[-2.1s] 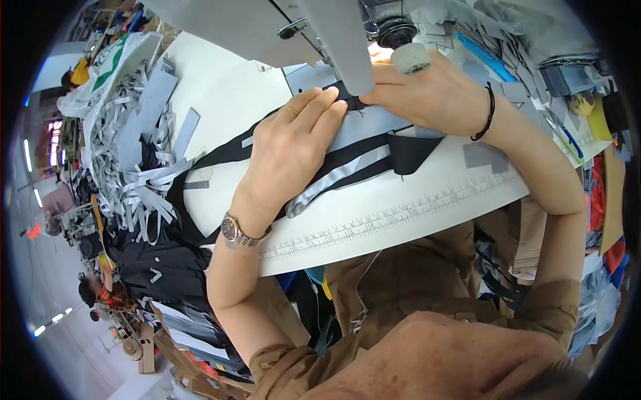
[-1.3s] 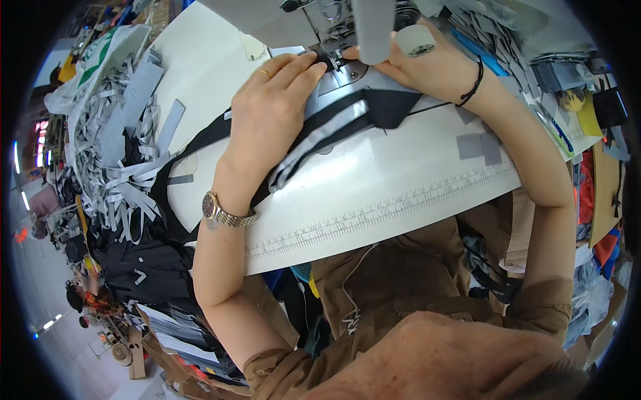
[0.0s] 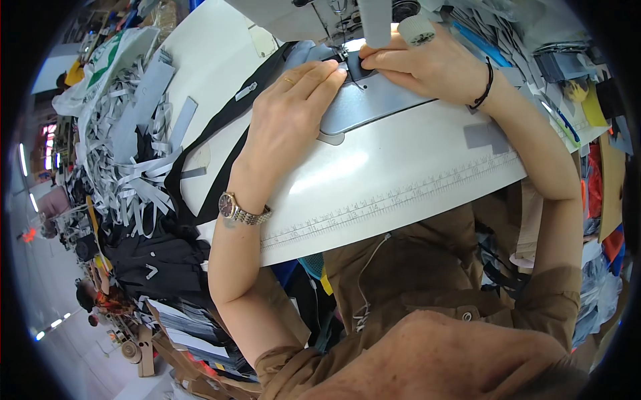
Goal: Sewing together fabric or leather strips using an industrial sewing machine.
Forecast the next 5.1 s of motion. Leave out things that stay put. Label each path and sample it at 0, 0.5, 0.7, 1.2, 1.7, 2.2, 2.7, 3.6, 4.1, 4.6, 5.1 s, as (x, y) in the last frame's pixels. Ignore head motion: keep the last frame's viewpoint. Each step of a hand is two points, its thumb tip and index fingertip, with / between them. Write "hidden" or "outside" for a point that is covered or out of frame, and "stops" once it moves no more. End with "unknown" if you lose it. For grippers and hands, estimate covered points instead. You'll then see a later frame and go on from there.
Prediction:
black strap loop with grey band: (175, 190) (177, 186) (173, 190) (252, 233) (313, 183) (362, 166) (372, 197) (371, 158) (368, 177) (384, 210) (382, 197)
left hand: (315, 89)/(342, 71) (308, 78)/(326, 55) (308, 79)/(315, 56) (218, 110)/(211, 93) (212, 91)/(216, 76) (328, 89)/(335, 80) (353, 142)/(351, 119) (315, 63)/(308, 51) (323, 91)/(331, 72) (344, 97)/(342, 81) (341, 89)/(340, 75)
right hand: (383, 72)/(371, 63) (386, 57)/(382, 49) (383, 44)/(378, 35) (326, 204)/(298, 192) (445, 290)/(431, 279) (395, 166)/(385, 158) (404, 207)/(391, 191) (376, 100)/(363, 93) (389, 149)/(373, 127) (388, 151)/(373, 140) (411, 54)/(408, 46)

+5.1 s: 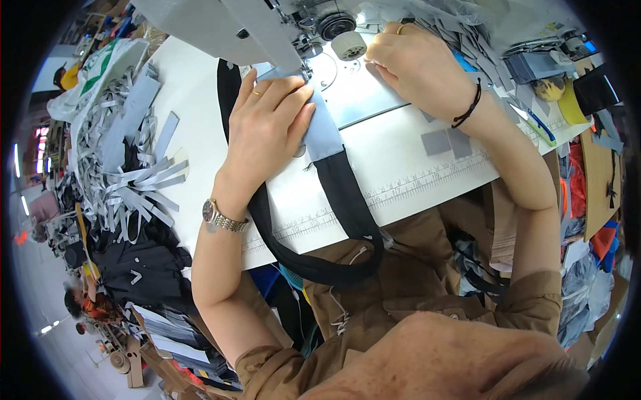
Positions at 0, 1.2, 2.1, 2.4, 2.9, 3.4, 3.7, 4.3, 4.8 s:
black strap loop with grey band: (349, 205) (352, 210) (345, 191) (337, 173) (334, 163) (230, 201) (234, 218) (332, 184) (318, 187)
small grey fabric patch: hidden (324, 126) (319, 101) hidden hidden hidden hidden (334, 137) hidden
left hand: (309, 104)/(308, 90) (307, 126)/(317, 107) (307, 107)/(309, 91) (290, 84)/(292, 71) (292, 81)/(293, 65) (348, 213)/(339, 207) (335, 213)/(335, 205) (301, 152)/(304, 113) (322, 128)/(309, 92)
right hand: (378, 67)/(375, 59) (364, 165)/(346, 153) (356, 148)/(346, 132) (344, 140)/(326, 105) (345, 138)/(321, 91) (257, 119)/(213, 105) (233, 152)/(229, 145) (434, 267)/(418, 258) (343, 123)/(333, 117)

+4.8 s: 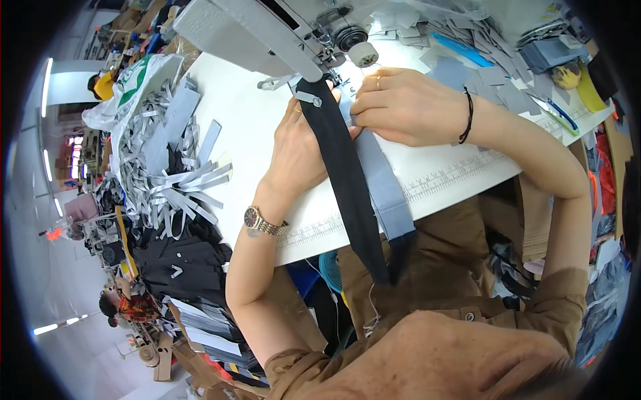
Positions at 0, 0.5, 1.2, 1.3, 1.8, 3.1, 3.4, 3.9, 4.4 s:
black strap loop with grey band: (353, 185) (338, 168) (342, 173) (340, 181) (326, 186) (285, 135) hidden hidden hidden
left hand: (354, 130)/(340, 97) (347, 132)/(340, 101) (325, 100)/(321, 87) (311, 99)/(313, 85) (350, 135)/(338, 106) (230, 62)/(224, 53) (272, 87)/(265, 76) (278, 77)/(275, 73) (293, 101)/(298, 86)
right hand: (373, 125)/(363, 119) (377, 120)/(365, 112) (399, 175)/(382, 166) (398, 175)/(378, 163) (386, 156)/(367, 135) (381, 128)/(370, 120) (386, 131)/(375, 123) (543, 57)/(546, 44) (544, 45)/(544, 42)

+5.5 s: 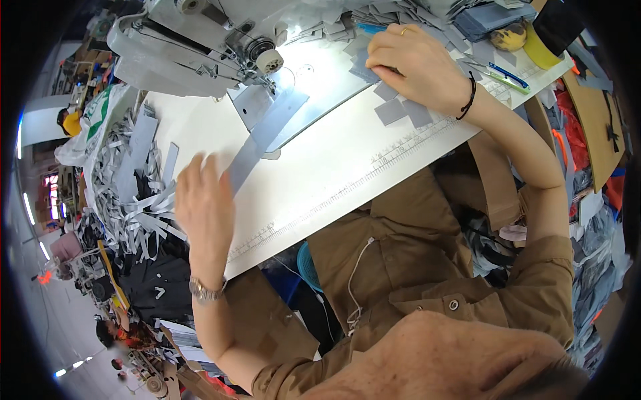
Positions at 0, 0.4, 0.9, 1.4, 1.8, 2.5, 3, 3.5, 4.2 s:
black fabric strap: hidden hidden hidden hidden hidden hidden hidden (162, 290) (188, 226)
long grey reflective strip: (262, 138) (262, 138) (265, 125) (207, 182) (209, 193) (210, 185) stops
grey fabric square: (366, 62) (376, 68) (326, 85) (279, 105) (280, 107) hidden hidden hidden hidden
left hand: (228, 175)/(222, 163) (348, 90)/(348, 82) (245, 130)/(248, 121) (267, 127)/(272, 111) (272, 125)/(277, 112) (282, 116)/(287, 104) (263, 214)/(255, 200) (202, 237)/(201, 235) (269, 133)/(273, 114)
right hand: (381, 67)/(375, 63) (382, 73)/(359, 51) (328, 119)/(315, 100) (311, 124)/(295, 108) (313, 125)/(298, 113) (319, 109)/(297, 100) (318, 98)/(298, 89) (322, 99)/(302, 89) (311, 120)/(301, 113)

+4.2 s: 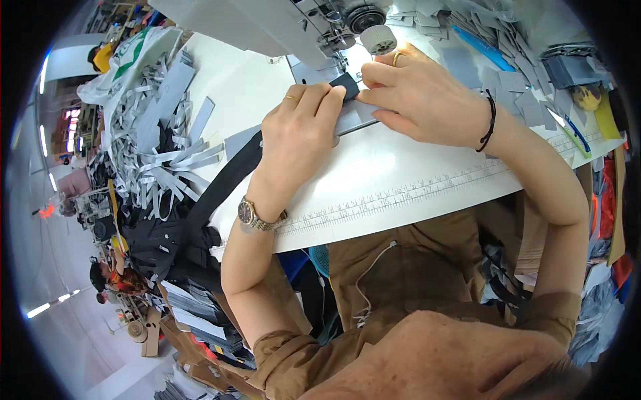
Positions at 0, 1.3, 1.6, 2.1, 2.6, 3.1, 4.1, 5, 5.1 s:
black fabric strap: (215, 193) (211, 204) (214, 197) (202, 207) (217, 185) (206, 196) (210, 193) stops
long grey reflective strip: (243, 140) hidden (238, 156) (237, 140) (238, 133) (241, 130) (243, 129) hidden hidden
grey reflective strip: (201, 121) (201, 121) (201, 121) (201, 121) (206, 108) (244, 148) (249, 142) (249, 134) (248, 130)
left hand: (329, 111)/(339, 92) (278, 146)/(285, 122) (316, 118)/(326, 101) (318, 108)/(333, 91) (209, 115)/(206, 109) (327, 97)/(328, 90) (334, 97)/(346, 81) (330, 111)/(344, 92) (329, 109)/(343, 90)
right hand: (379, 111)/(370, 100) (384, 97)/(364, 87) (383, 99)/(365, 88) (388, 90)/(366, 80) (388, 89)/(364, 79) (379, 90)/(365, 81) (385, 96)/(373, 84) (386, 94)/(363, 83) (384, 93)/(364, 82)

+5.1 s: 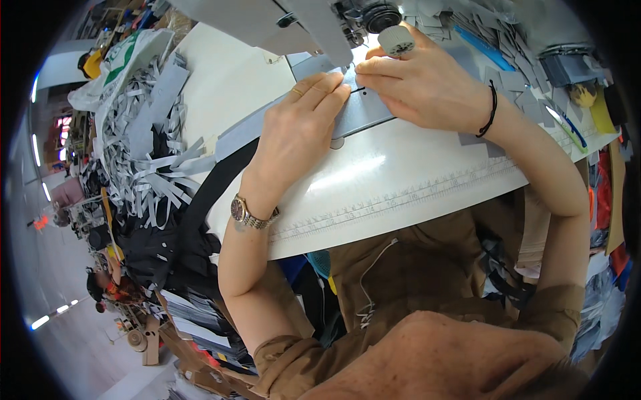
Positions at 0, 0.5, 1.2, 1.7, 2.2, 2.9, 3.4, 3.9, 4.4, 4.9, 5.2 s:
black fabric strap: (205, 195) (216, 170) (217, 174) (216, 206) (199, 156) (299, 201) (266, 155) (188, 211) (193, 211) stops
long grey reflective strip: hidden hidden hidden (203, 168) (235, 131) (329, 108) (312, 107) (341, 126) (353, 113) (359, 110) (359, 109)
grey reflective strip: (248, 130) (250, 101) (268, 81) stops
left hand: (329, 107)/(344, 87) (309, 78)/(328, 58) (201, 183)/(198, 180) (151, 163)/(163, 152) (134, 135)/(129, 124) (321, 123)/(305, 110) (251, 153)/(240, 131) (288, 98)/(291, 95) (335, 100)/(343, 81) (335, 102)/(343, 84) (327, 102)/(340, 89)
right hand: (385, 89)/(364, 78) (383, 83)/(376, 68) (378, 112)/(359, 102) (325, 290)/(315, 280) (268, 160)/(247, 133) (372, 126)/(321, 121) (366, 135)/(338, 123) (382, 138)/(350, 102) (379, 122)/(365, 96) (377, 109)/(363, 95) (377, 109)/(361, 93)

